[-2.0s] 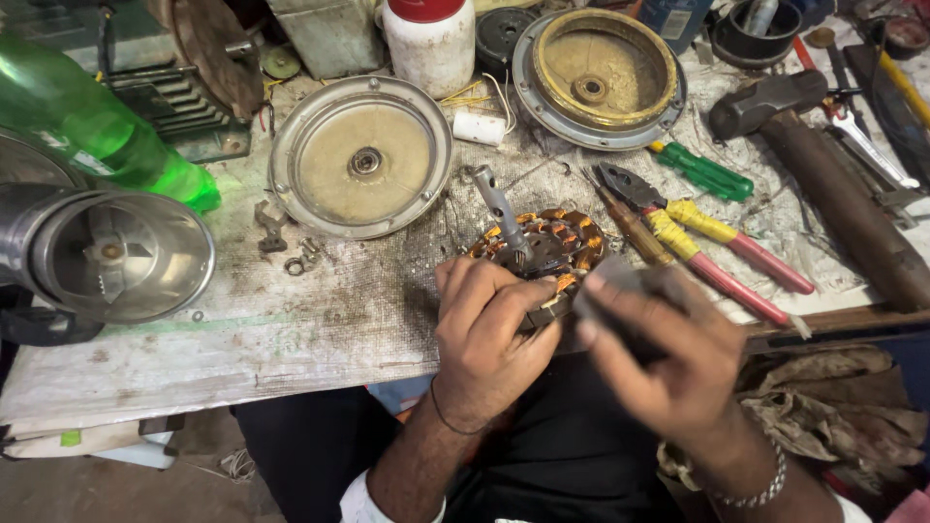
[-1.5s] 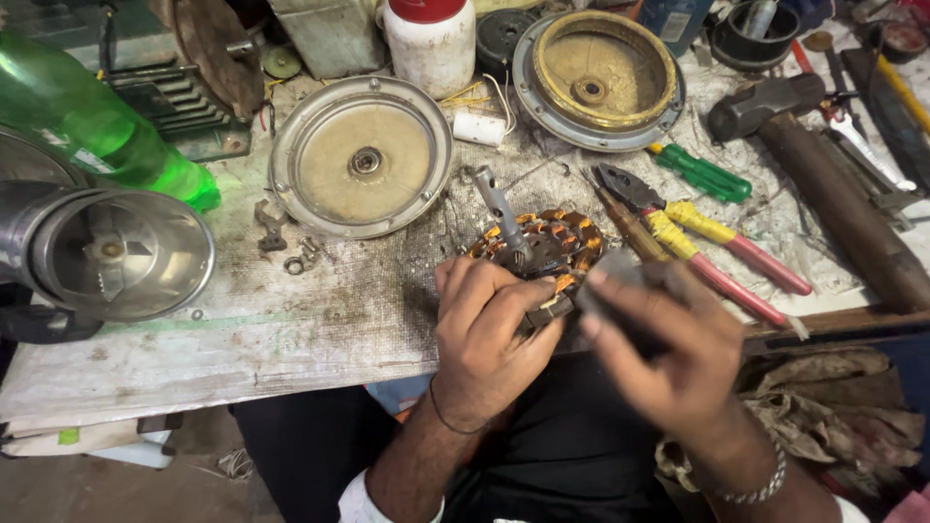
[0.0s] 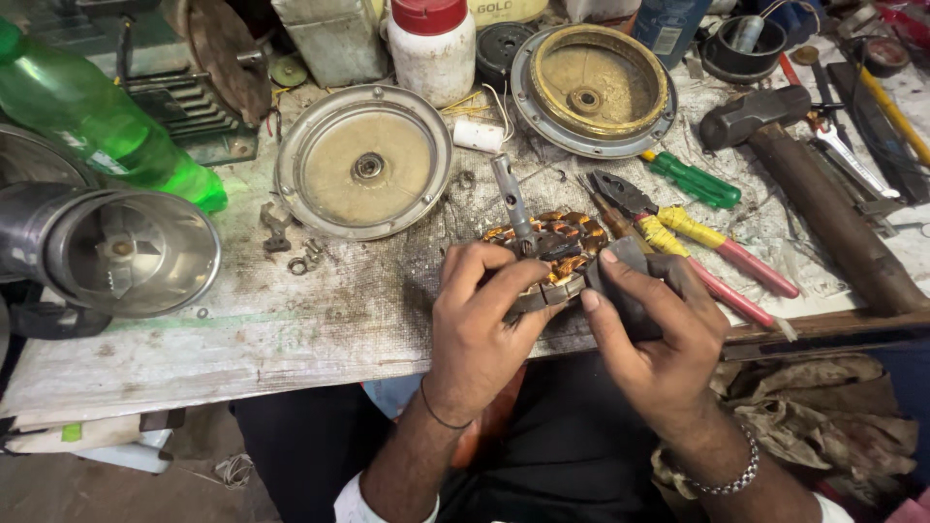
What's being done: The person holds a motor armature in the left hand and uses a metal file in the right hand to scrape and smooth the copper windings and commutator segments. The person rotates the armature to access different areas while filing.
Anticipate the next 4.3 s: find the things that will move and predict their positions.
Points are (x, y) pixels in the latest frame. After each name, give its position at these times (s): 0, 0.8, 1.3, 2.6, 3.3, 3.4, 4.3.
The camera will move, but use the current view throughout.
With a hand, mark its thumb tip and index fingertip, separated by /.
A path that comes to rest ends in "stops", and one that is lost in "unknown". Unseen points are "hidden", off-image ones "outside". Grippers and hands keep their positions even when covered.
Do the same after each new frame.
dark grey piece of sandpaper: (634, 286) (608, 314) (613, 316) (603, 322) (633, 289) (597, 329) (626, 302)
left hand: (562, 303)/(542, 268) (540, 301)/(555, 271) (542, 305)/(553, 274) (546, 300)/(553, 280) (559, 310)/(556, 281) stops
right hand: (592, 294)/(613, 256) (576, 323)/(591, 275) (582, 326)/(593, 281) (577, 333)/(588, 290) (590, 302)/(601, 265) (571, 338)/(583, 294) (588, 313)/(597, 272)

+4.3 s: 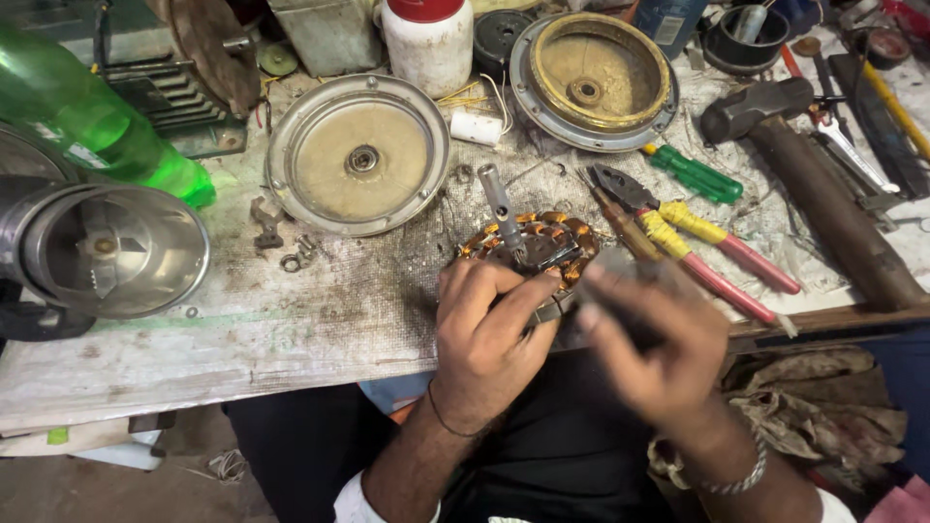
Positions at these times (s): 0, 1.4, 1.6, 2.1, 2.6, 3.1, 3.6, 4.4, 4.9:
dark grey piece of sandpaper: (625, 298) (631, 284) (627, 279) (593, 313) (604, 306) (611, 305) (626, 287) (618, 301) (624, 284)
left hand: (551, 303)/(555, 277) (561, 312)/(542, 271) (560, 310)/(543, 272) (539, 302)/(549, 272) (548, 300)/(539, 272) (543, 294)/(527, 274) (556, 296)/(529, 285) (549, 300)/(531, 292) (558, 301)/(532, 294)
right hand: (586, 309)/(596, 268) (591, 290)/(606, 256) (592, 285)/(609, 251) (565, 335)/(577, 289) (572, 324)/(588, 277) (573, 321)/(585, 276) (584, 300)/(596, 257) (582, 314)/(592, 269) (587, 297)/(592, 257)

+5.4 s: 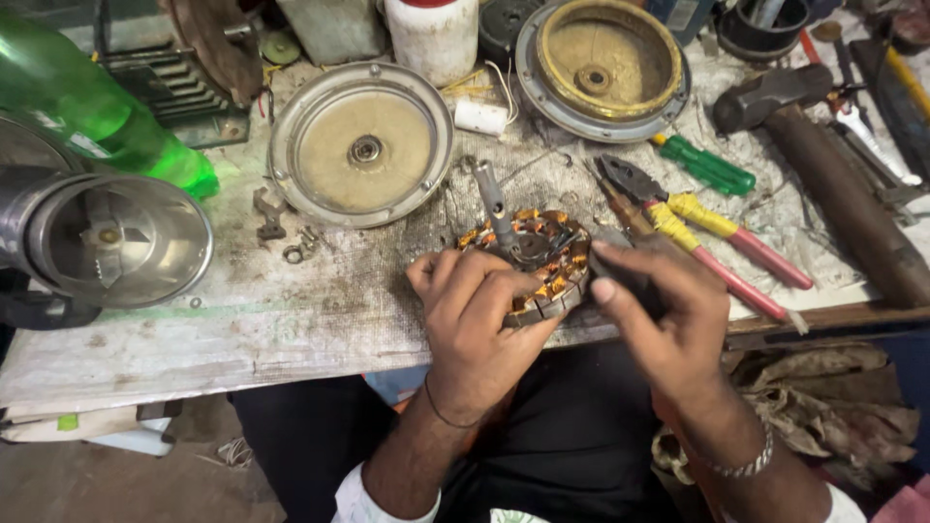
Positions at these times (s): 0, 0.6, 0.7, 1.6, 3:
dark grey piece of sandpaper: (629, 276) (618, 291) (619, 287) (599, 306) (624, 288)
left hand: (561, 294)/(532, 287) (556, 297)/(538, 275) (560, 298)/(545, 271) (545, 293)/(562, 253) (552, 288)/(551, 253)
right hand: (597, 290)/(602, 252) (579, 302)/(597, 262) (582, 295)/(600, 257) (573, 322)/(587, 277) (590, 304)/(601, 261)

